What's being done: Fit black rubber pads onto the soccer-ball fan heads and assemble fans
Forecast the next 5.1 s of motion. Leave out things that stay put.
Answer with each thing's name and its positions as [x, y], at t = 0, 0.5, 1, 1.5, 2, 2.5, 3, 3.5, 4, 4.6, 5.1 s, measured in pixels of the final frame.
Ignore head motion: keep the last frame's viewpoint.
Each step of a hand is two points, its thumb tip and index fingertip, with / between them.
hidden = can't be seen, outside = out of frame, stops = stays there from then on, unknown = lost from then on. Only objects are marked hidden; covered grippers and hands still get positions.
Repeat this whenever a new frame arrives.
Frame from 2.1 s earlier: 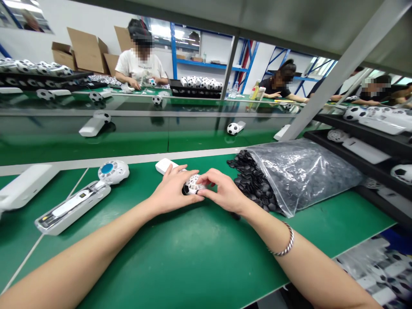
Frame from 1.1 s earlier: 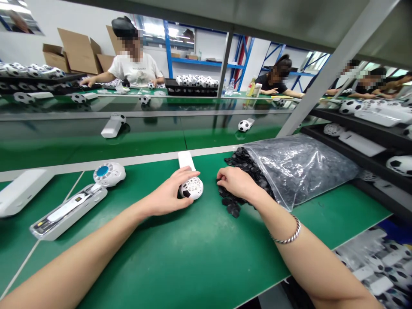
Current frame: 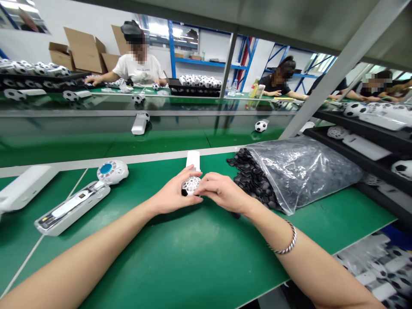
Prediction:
white soccer-ball fan: [192, 174] [193, 176] [196, 177] [198, 180] [198, 179] [197, 180] [198, 175] [147, 133] [208, 132] stops
white soccer-ball fan: [19, 191] [19, 191] [19, 191] [19, 191] [19, 191] [19, 191] [19, 191] [19, 191] outside [163, 185] [197, 193]
black rubber pad: hidden hidden [219, 188] [206, 186] [197, 190] [195, 189] [195, 185] hidden hidden hidden hidden
left hand: [201, 200]/[202, 175] [198, 195]/[203, 177] [194, 196]/[199, 175] [191, 195]/[197, 176] [196, 196]/[198, 175] [196, 192]/[199, 177] [195, 189]/[197, 174] [166, 140]/[160, 134] outside/[12, 213] [161, 212]/[171, 193] [211, 211]/[209, 183]
right hand: [201, 193]/[196, 196] [198, 190]/[202, 182] [218, 194]/[221, 190] [208, 187]/[207, 186] [202, 188]/[196, 191] [197, 188]/[199, 188] [195, 183]/[204, 181] [223, 171]/[226, 166] [230, 185]/[224, 182] [223, 184]/[222, 181] [221, 174]/[216, 173]

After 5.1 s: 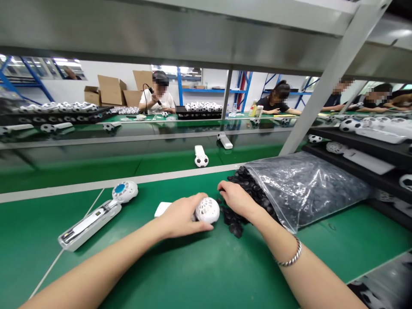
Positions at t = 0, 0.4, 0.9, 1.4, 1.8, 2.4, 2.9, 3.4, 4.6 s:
white soccer-ball fan: [196, 210] [187, 201] [185, 202] [186, 201] [188, 201] [190, 203] [190, 199] stops
black rubber pad: hidden [218, 189] [205, 196] [198, 206] [197, 206] [198, 208] [191, 206] [188, 206] [188, 207]
black rubber pad: hidden hidden hidden hidden hidden [215, 204] [214, 203] [199, 208] [199, 211]
left hand: [211, 229]/[210, 201] [205, 209]/[197, 188] [201, 211]/[195, 183] [201, 209]/[198, 186] [200, 209]/[198, 185] [193, 209]/[200, 190] [184, 203]/[204, 190] [202, 219]/[201, 189] [205, 220]/[203, 193]
right hand: [222, 192]/[217, 191] [219, 187]/[216, 188] [209, 196]/[207, 195] [201, 207]/[202, 197] [200, 207]/[202, 191] [216, 207]/[217, 205] [215, 205]/[215, 204] [201, 207]/[200, 208] [211, 195]/[212, 194]

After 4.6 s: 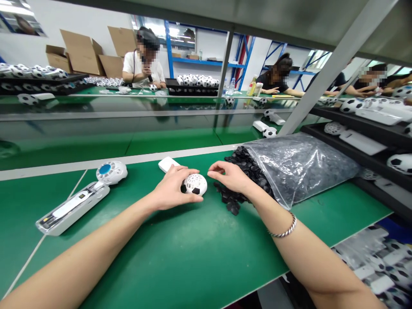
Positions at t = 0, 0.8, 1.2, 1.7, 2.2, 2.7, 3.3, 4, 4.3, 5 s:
white soccer-ball fan: [185, 179] [193, 177] [192, 176] [192, 174] [191, 174] [191, 175] [192, 174] [192, 171] [192, 169] [194, 177]
black rubber pad: [196, 191] [186, 192] [185, 193] hidden hidden hidden hidden hidden hidden hidden
black rubber pad: hidden [205, 181] [203, 183] [200, 188] [198, 190] [198, 190] [198, 189] [196, 186] hidden hidden
black rubber pad: hidden hidden hidden hidden hidden hidden hidden hidden [218, 181] [202, 180]
left hand: [202, 200]/[199, 174] [195, 201]/[203, 176] [194, 201]/[203, 176] [202, 194]/[203, 177] [202, 196]/[202, 176] [202, 195]/[203, 176] [202, 195]/[202, 177] [199, 194]/[198, 173] [194, 188]/[194, 170] [189, 191]/[193, 174]
right hand: [208, 176]/[209, 175] [204, 185]/[202, 181] [206, 184]/[202, 183] [201, 189]/[204, 184] [202, 190]/[204, 191] [200, 190]/[205, 190] [200, 190]/[203, 189] [220, 183]/[222, 180] [218, 182]/[219, 184] [204, 181]/[201, 179]

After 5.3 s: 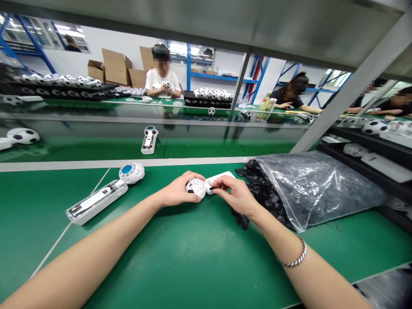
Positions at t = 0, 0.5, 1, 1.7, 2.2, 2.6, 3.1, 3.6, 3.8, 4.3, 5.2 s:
white soccer-ball fan: [206, 185] [207, 186] [206, 186] [282, 147] stops
soccer-ball fan with blue center and clear handle: [107, 193] [107, 193] [107, 193] [107, 193] [143, 198] [159, 213] [180, 231] [179, 237] [179, 236] [176, 228] [175, 223]
black rubber pad: [212, 188] [205, 195] [205, 195] hidden hidden hidden hidden hidden hidden hidden hidden
black rubber pad: hidden hidden hidden hidden hidden hidden [208, 200] [202, 196] [204, 195] [202, 196] [193, 204]
left hand: [200, 199]/[205, 181] [208, 203]/[208, 183] [204, 200]/[207, 185] [158, 165]/[144, 146] [166, 197]/[165, 169] [181, 199]/[181, 173] [195, 207]/[196, 186] [197, 213]/[201, 190] [199, 218]/[199, 186] [189, 221]/[196, 182] [192, 207]/[195, 180]
right hand: [214, 190]/[211, 187] [210, 195]/[204, 196] [205, 193]/[209, 189] [214, 189]/[213, 184] [233, 186]/[232, 188] [229, 187]/[227, 192] [211, 200]/[208, 201] [206, 198]/[201, 195] [208, 196]/[203, 194] [205, 200]/[203, 199] [195, 205]/[197, 205]

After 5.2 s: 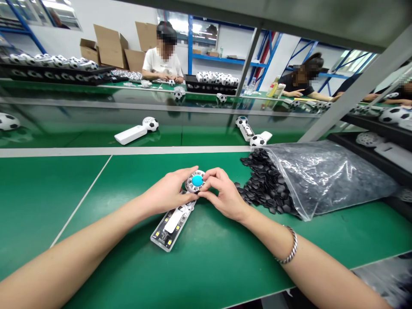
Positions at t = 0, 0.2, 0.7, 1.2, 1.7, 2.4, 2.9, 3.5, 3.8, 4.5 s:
soccer-ball fan with blue center and clear handle: [181, 210] [180, 211] [180, 210] [180, 209] [181, 207] [181, 203] [178, 182] [178, 181] [179, 180] [178, 183]
black rubber pad: hidden hidden hidden hidden hidden hidden hidden [235, 188] [230, 188] [199, 187]
left hand: [197, 195]/[200, 168] [197, 194]/[200, 168] [197, 196]/[199, 168] [195, 194]/[197, 169] [198, 208]/[194, 165] [189, 203]/[198, 165] [179, 191]/[202, 166] [186, 185]/[197, 167] stops
right hand: [201, 193]/[203, 194] [202, 193]/[203, 196] [201, 194]/[202, 184] [200, 194]/[197, 172] [195, 194]/[196, 168] [207, 190]/[208, 168] [233, 184]/[236, 182] [237, 196]/[235, 188] [232, 188]/[232, 190] [207, 190]/[198, 189]

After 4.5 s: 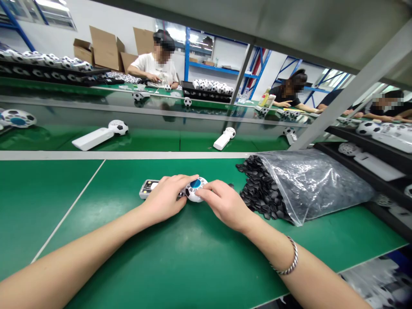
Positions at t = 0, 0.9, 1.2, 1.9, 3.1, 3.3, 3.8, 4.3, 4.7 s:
soccer-ball fan with blue center and clear handle: [177, 190] [176, 187] [175, 189] [174, 189] [183, 191] [182, 191] [181, 187] [183, 183] [181, 183]
black rubber pad: [197, 193] [209, 188] [200, 194] [197, 199] hidden hidden [194, 199] [188, 197] [192, 194]
left hand: [184, 194]/[200, 178] [184, 193]/[197, 173] [197, 201]/[197, 175] [198, 201]/[196, 176] [203, 208]/[197, 181] [204, 205]/[198, 180] [201, 212]/[201, 177] [198, 207]/[201, 177] [202, 207]/[199, 175]
right hand: [205, 196]/[196, 195] [212, 189]/[209, 189] [204, 196]/[202, 196] [201, 199]/[201, 200] [202, 196]/[198, 179] [203, 196]/[201, 180] [230, 216]/[226, 214] [226, 211]/[223, 212] [224, 208]/[223, 207]

